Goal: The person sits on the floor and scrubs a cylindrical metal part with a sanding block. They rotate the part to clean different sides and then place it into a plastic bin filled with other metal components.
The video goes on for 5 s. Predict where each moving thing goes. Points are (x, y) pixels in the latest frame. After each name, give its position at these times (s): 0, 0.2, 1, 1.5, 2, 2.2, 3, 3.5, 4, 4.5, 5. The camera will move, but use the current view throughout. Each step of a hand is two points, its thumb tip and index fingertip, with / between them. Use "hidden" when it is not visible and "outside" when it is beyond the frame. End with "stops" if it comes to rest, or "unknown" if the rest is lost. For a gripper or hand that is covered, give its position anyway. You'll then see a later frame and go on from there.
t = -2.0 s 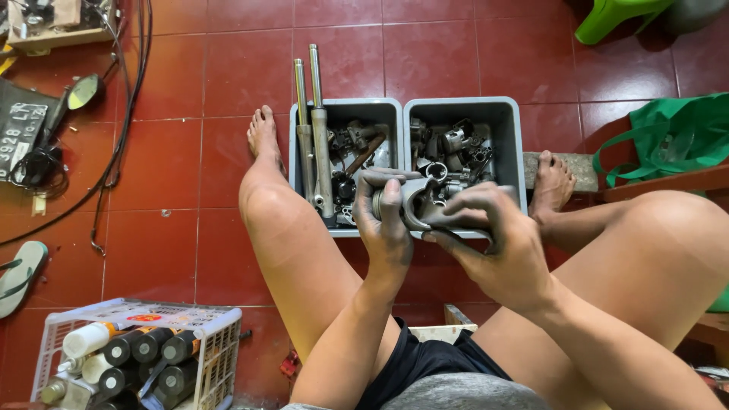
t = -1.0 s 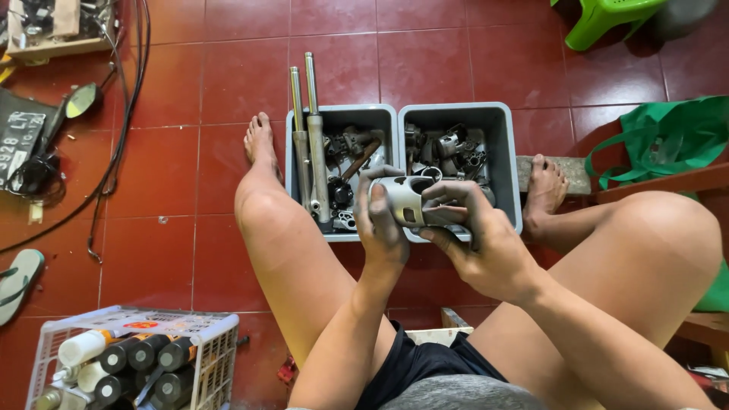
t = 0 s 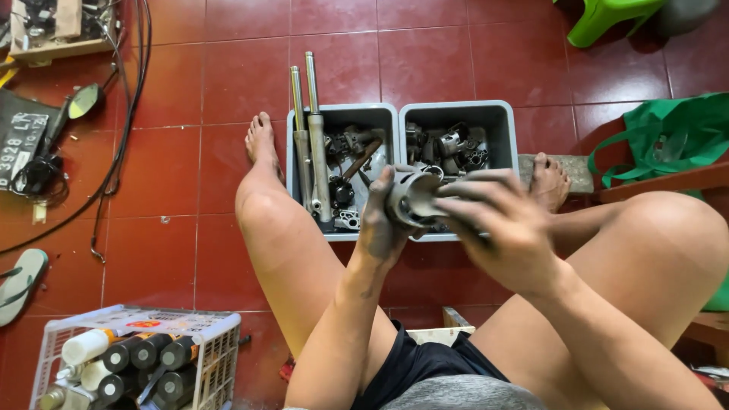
silver metal piston: (412, 198) (399, 198) (325, 201) (375, 205) (384, 202) (388, 199) (390, 201) (390, 198) (401, 196) (405, 206) (400, 208)
dark gray sanding pad: (450, 211) (434, 221) (469, 204) (465, 220) (460, 226) (450, 237) (456, 227) (457, 238) (502, 176) (448, 214) (437, 218)
left hand: (382, 164)/(416, 172) (373, 174)/(399, 172) (280, 187)/(321, 168) (354, 197)/(376, 170) (368, 196)/(387, 170) (371, 191)/(388, 169) (375, 194)/(392, 176) (370, 187)/(390, 171) (367, 180)/(418, 178) (398, 201)/(410, 187) (379, 197)/(401, 189)
right hand: (442, 209)/(436, 204) (436, 238)/(411, 204) (479, 220)/(443, 193) (452, 218)/(440, 195) (454, 231)/(457, 211) (429, 239)/(418, 218) (441, 224)/(422, 211) (429, 231)/(413, 231) (495, 178)/(507, 157) (451, 221)/(424, 203) (461, 230)/(411, 212)

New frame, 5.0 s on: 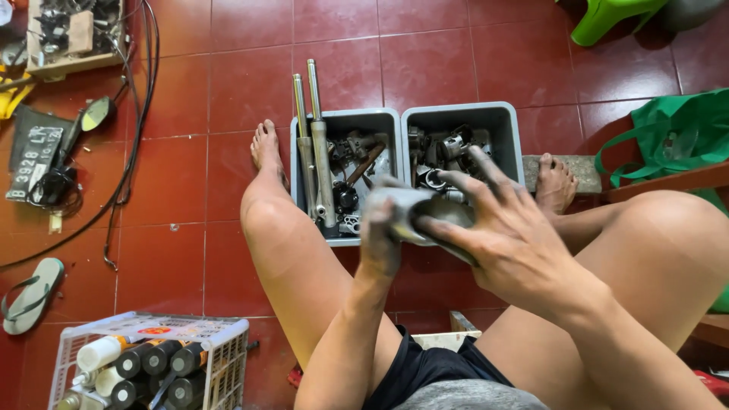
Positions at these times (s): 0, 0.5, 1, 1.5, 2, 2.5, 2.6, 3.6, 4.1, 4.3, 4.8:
silver metal piston: (410, 215) (413, 192) (396, 206) (397, 205) (394, 174) (398, 197) (394, 196) (374, 205) (377, 198) (380, 200) (386, 201)
dark gray sanding pad: (448, 224) (511, 183) (419, 208) (432, 204) (522, 184) (511, 182) (515, 178) (451, 194) (403, 192) (405, 200) (415, 197)
left hand: (389, 204)/(411, 195) (394, 194)/(406, 166) (391, 201)/(405, 196) (387, 201)/(397, 191) (411, 206)/(368, 153) (378, 229)/(378, 147) (366, 219)/(390, 155) (317, 200)/(352, 158) (393, 198)/(373, 190) (395, 206)/(373, 180) (395, 212)/(386, 189)
right hand: (472, 236)/(421, 218) (514, 194)/(502, 175) (460, 234)/(420, 205) (460, 238)/(420, 196) (516, 194)/(498, 162) (523, 196)/(549, 190) (527, 192)/(558, 180) (456, 198)/(431, 180) (402, 191)/(395, 187) (404, 197)/(401, 199) (422, 185)/(421, 189)

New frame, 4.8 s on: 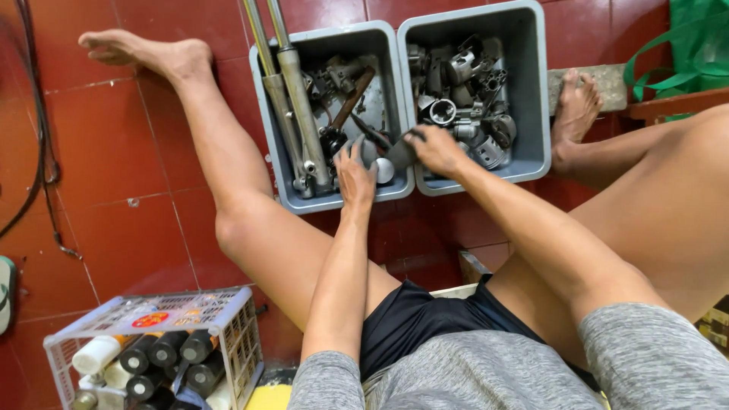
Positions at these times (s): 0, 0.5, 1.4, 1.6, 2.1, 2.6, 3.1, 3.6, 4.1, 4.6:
silver metal piston: (491, 151) (491, 151) (476, 132) (481, 130) (427, 188) (399, 273) (441, 288) (448, 317) (483, 211) (439, 177)
dark gray sanding pad: (402, 151) (490, 100) (535, 107) (533, 107) (494, 84) (428, 336) outside (484, 341) (540, 276) (497, 336)
left hand: (377, 167)/(364, 140) (368, 140)/(361, 130) (492, 141)/(482, 138) (485, 139)/(470, 143) (405, 224)/(434, 182) (460, 318)/(405, 279) (497, 331)/(461, 308) (556, 327)/(528, 293) (508, 233)/(519, 199) (448, 197)/(440, 179)
right hand: (409, 137)/(408, 139) (509, 90)/(506, 90) (550, 102)/(561, 102) (543, 100)/(555, 99) (522, 75)/(505, 38) (444, 351)/(409, 353) outside outside/(445, 341) (499, 352)/(531, 200) outside/(471, 277)

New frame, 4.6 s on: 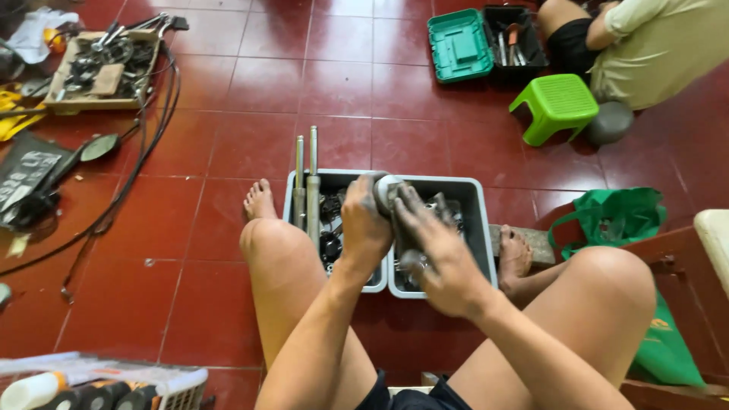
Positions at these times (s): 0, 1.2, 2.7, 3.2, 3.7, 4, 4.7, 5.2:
silver metal piston: (390, 194) (425, 228) (416, 235) (431, 233) (420, 232) (415, 228) (423, 221) (406, 226)
dark gray sanding pad: (403, 222) (436, 239) (425, 240) (439, 237) (430, 238) (427, 236) (431, 222) (413, 236)
left hand: (393, 200)/(387, 182) (431, 241)/(436, 215) (428, 250)/(427, 212) (448, 258)/(438, 217) (439, 242)/(432, 218) (430, 244)/(426, 215) (443, 246)/(430, 214) (435, 237)/(422, 208)
right hand: (401, 269)/(393, 199) (428, 185)/(444, 144) (412, 215)/(411, 161) (431, 186)/(433, 139) (419, 205)/(430, 155) (416, 212)/(428, 161) (420, 192)/(435, 148) (404, 210)/(396, 170)

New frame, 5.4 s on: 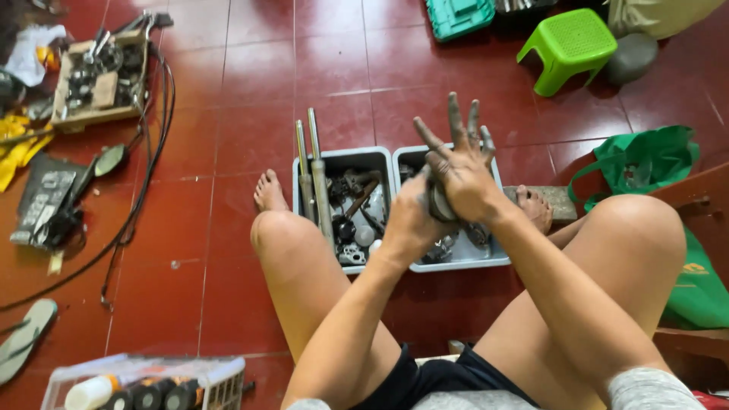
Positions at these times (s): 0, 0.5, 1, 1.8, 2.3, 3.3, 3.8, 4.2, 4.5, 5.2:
silver metal piston: (435, 200) (416, 207) (436, 209) (416, 216) (428, 200) (415, 197) (417, 187) (415, 179) (413, 184) (426, 196)
dark gray sanding pad: (444, 205) (427, 214) (447, 214) (423, 236) (437, 205) (429, 197) (430, 186) (432, 193) (429, 200) (514, 163)
left hand: (470, 225)/(447, 182) (452, 217)/(437, 177) (460, 230)/(446, 193) (445, 219)/(431, 195) (461, 226)/(439, 194) (465, 214)/(441, 172) (440, 201)/(420, 170) (449, 221)/(430, 198) (450, 212)/(429, 173) (463, 218)/(434, 174)
right hand: (425, 155)/(409, 123) (419, 194)/(397, 165) (427, 159)/(417, 120) (408, 220)/(393, 160) (417, 169)/(417, 114) (400, 182)/(402, 131) (416, 180)/(420, 129) (413, 182)/(406, 128) (408, 225)/(410, 157) (511, 156)/(502, 149)

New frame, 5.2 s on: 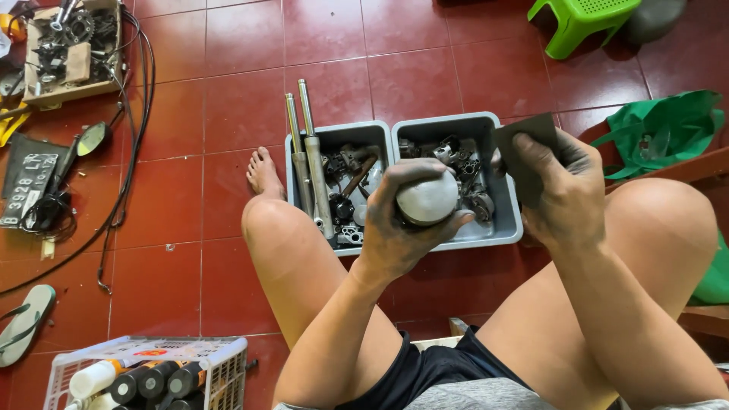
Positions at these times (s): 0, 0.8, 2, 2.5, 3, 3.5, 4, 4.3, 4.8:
silver metal piston: (427, 196) (432, 173) (397, 171) (392, 164) (392, 164) (421, 179) (390, 175) (403, 176) (408, 181)
dark gray sanding pad: (527, 154) (481, 153) (435, 185) (411, 188) (416, 183) (438, 164) (414, 186) (418, 175) (423, 177)
left hand: (468, 220)/(435, 172) (396, 148)/(420, 147) (366, 147)/(380, 139) (354, 145)/(378, 145) (368, 142)/(371, 135) (419, 168)/(436, 174) (378, 156)/(388, 150) (389, 160)/(400, 152) (403, 175)/(402, 163)
right hand: (524, 145)/(514, 137) (459, 145)/(465, 124) (416, 188)/(413, 166) (396, 218)/(384, 176) (401, 238)/(398, 156) (416, 183)/(424, 115) (407, 230)/(395, 160) (412, 207)/(405, 139) (398, 201)/(409, 130)

